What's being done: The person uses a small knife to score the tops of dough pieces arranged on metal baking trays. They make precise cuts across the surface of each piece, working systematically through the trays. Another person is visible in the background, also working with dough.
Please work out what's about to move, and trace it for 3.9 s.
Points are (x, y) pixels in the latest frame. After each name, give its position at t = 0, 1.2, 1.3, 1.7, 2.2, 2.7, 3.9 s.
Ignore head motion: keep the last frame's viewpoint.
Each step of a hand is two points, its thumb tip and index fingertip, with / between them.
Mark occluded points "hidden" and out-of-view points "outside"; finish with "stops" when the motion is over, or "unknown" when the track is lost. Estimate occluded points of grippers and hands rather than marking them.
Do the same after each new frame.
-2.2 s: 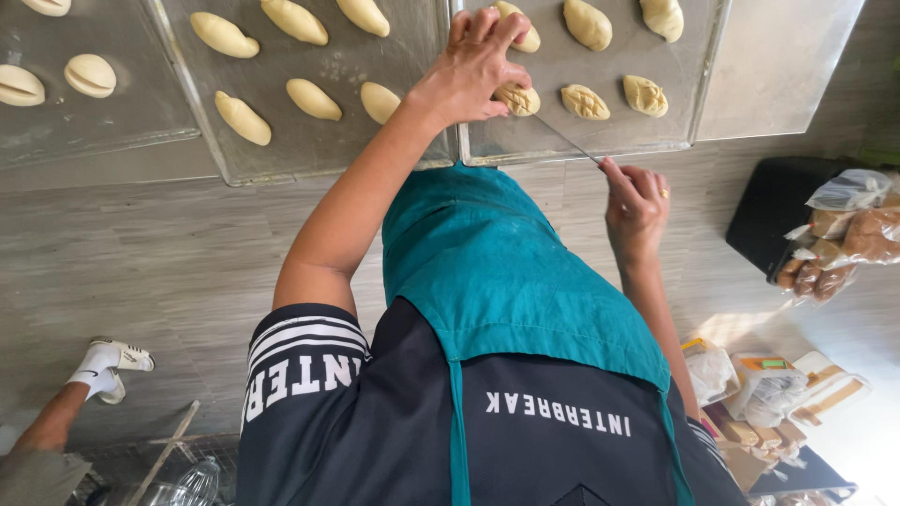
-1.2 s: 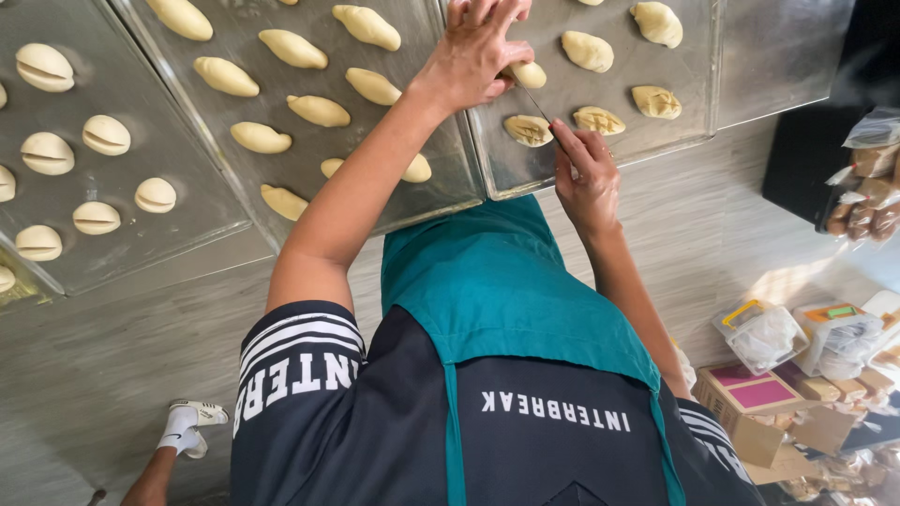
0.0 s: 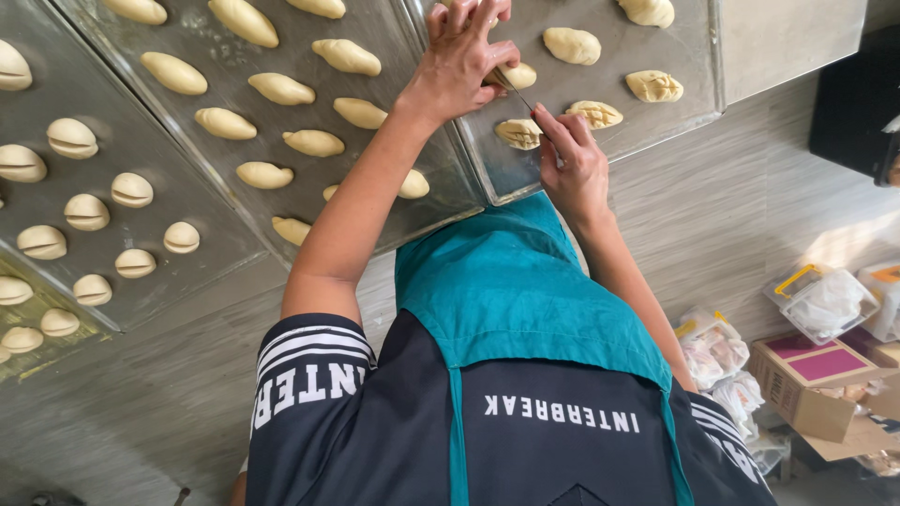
knife with black and red handle: (530, 108) (558, 135) (574, 152) (590, 97) (534, 80) (561, 93) (616, 91)
left hand: (496, 90)/(505, 69) (501, 103)/(515, 74) (503, 114)/(515, 74) (508, 110)/(515, 62) (509, 100)/(512, 69) (508, 105)/(512, 74) (561, 81)/(584, 21)
right hand: (545, 140)/(537, 109) (575, 174)/(570, 145) (593, 181)/(588, 156) (621, 104)/(612, 94) (564, 93)/(546, 78) (598, 104)/(587, 93) (634, 129)/(633, 100)

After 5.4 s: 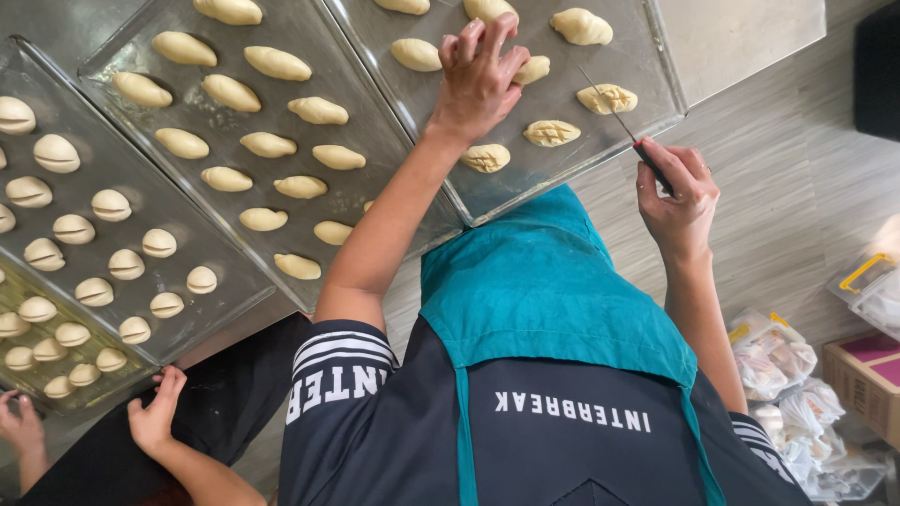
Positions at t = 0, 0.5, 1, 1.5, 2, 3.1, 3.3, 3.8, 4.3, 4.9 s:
knife with black and red handle: (626, 129) (607, 132) (580, 129) (532, 94) (583, 129) (576, 117) (562, 105) (551, 110) (639, 69) (630, 55)
oval dough piece: (526, 69) (515, 65) (513, 67) (511, 67) (511, 72) (508, 76) (507, 76) (509, 79) (549, 66) (577, 58)
left hand: (517, 85)/(521, 64) (514, 98)/(518, 42) (509, 93)/(514, 52) (512, 89)/(512, 63) (514, 98)/(511, 63) (518, 108)/(517, 54) (517, 100)/(515, 70) (518, 101)/(512, 73) (558, 88)/(555, 25) (577, 85)/(575, 51)
right hand: (646, 162)/(645, 140) (624, 155)/(621, 134) (602, 151)/(595, 128) (559, 118)/(544, 95) (608, 152)/(597, 130) (610, 151)/(601, 127) (595, 138)/(584, 113) (582, 140)/(569, 117) (698, 82)/(674, 64) (672, 58)/(643, 45)

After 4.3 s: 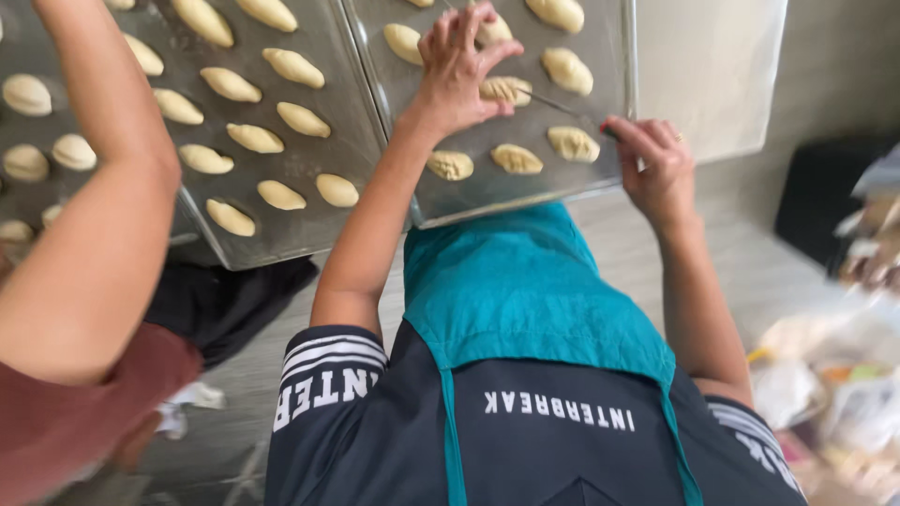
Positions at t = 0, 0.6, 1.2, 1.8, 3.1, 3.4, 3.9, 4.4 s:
knife with black and red handle: (581, 117) (576, 102) (581, 98) (546, 87) (547, 63) (556, 84) hidden hidden
oval dough piece: (505, 91) (538, 93) (537, 82) (524, 81) hidden (629, 33) stops
left hand: (510, 113)/(516, 55) (527, 115)/(530, 84) (528, 108)/(536, 76) (528, 108)/(533, 70) (535, 107)/(518, 77) (548, 106)/(533, 92) (563, 66)/(550, 42) (557, 69)/(547, 47)
right hand: (625, 142)/(609, 121) (609, 114)/(587, 97) (618, 115)/(595, 95) (580, 107)/(554, 83) (599, 70)/(572, 50) (594, 87)/(562, 73) (589, 51)/(561, 36) (585, 70)/(559, 61)

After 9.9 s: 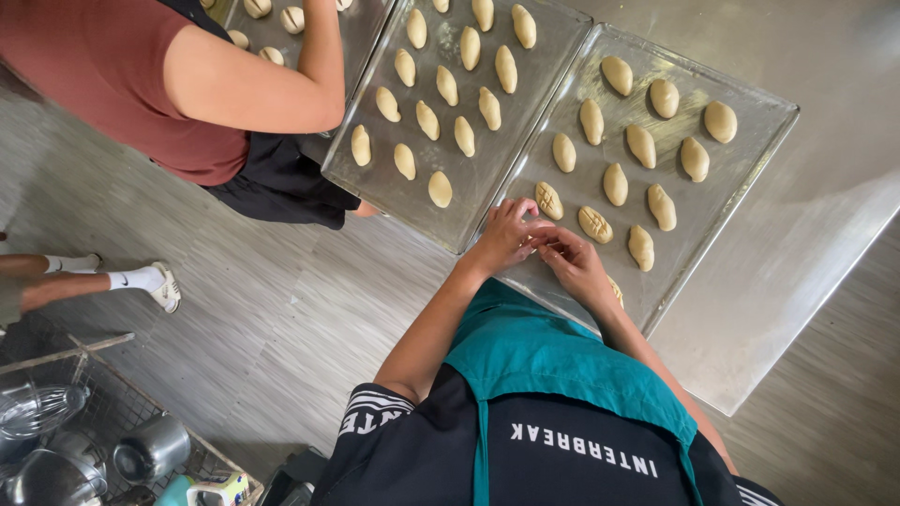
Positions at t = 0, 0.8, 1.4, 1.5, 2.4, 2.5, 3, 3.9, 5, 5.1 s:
knife with black and red handle: hidden hidden hidden (488, 188) (714, 200) (743, 223) (761, 228) (740, 195) (736, 208) (737, 214)
left hand: (538, 243)/(554, 228) (530, 247)/(553, 229) (493, 228)/(487, 207) (479, 245)/(474, 233) (581, 235)/(593, 226) (599, 231)/(612, 222) (597, 223)/(612, 213) (601, 214)/(616, 204) (586, 193)/(587, 173) (568, 176)/(558, 146)
right hand: (542, 249)/(533, 236) (537, 252)/(529, 240) (543, 207)/(534, 185) (516, 192)/(499, 161) (662, 222)/(677, 203) (678, 238)/(695, 225) (692, 250)/(710, 237) (721, 246)/(731, 231) (724, 255)/(732, 240) (725, 261)/(732, 245)

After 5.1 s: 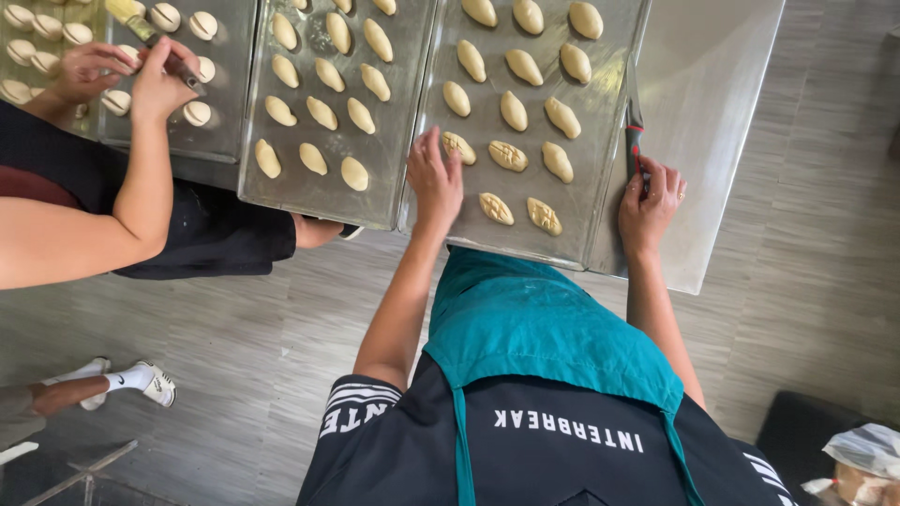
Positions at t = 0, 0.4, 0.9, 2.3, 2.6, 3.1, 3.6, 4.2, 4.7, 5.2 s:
knife with black and red handle: (634, 126) (627, 127) (646, 119) (718, 127) (694, 135) (626, 155) (616, 181) (602, 177) (605, 196) (604, 183)
metal baking tray of oval dough pieces: (515, 118) (513, 122) (530, 129) (555, 132) stops
metal baking tray of oval dough pieces: (332, 96) (332, 96) (332, 96) (322, 139) (343, 147) (340, 100) stops
left hand: (457, 152)/(435, 127) (425, 132)/(414, 117) (435, 127)/(434, 119) (368, 250)/(347, 251) (387, 259)/(367, 257) (496, 176)/(488, 149) (576, 160)/(596, 124) (578, 162)/(591, 149) (577, 165)/(596, 142) (577, 164)/(589, 148)
right hand: (640, 178)/(641, 160) (616, 171)/(644, 144) (635, 159)/(638, 153) (704, 169)/(703, 154) (687, 176)/(683, 159) (634, 192)/(640, 165) (631, 214)/(634, 186) (605, 214)/(609, 183) (614, 238)/(618, 206) (610, 222)/(613, 192)

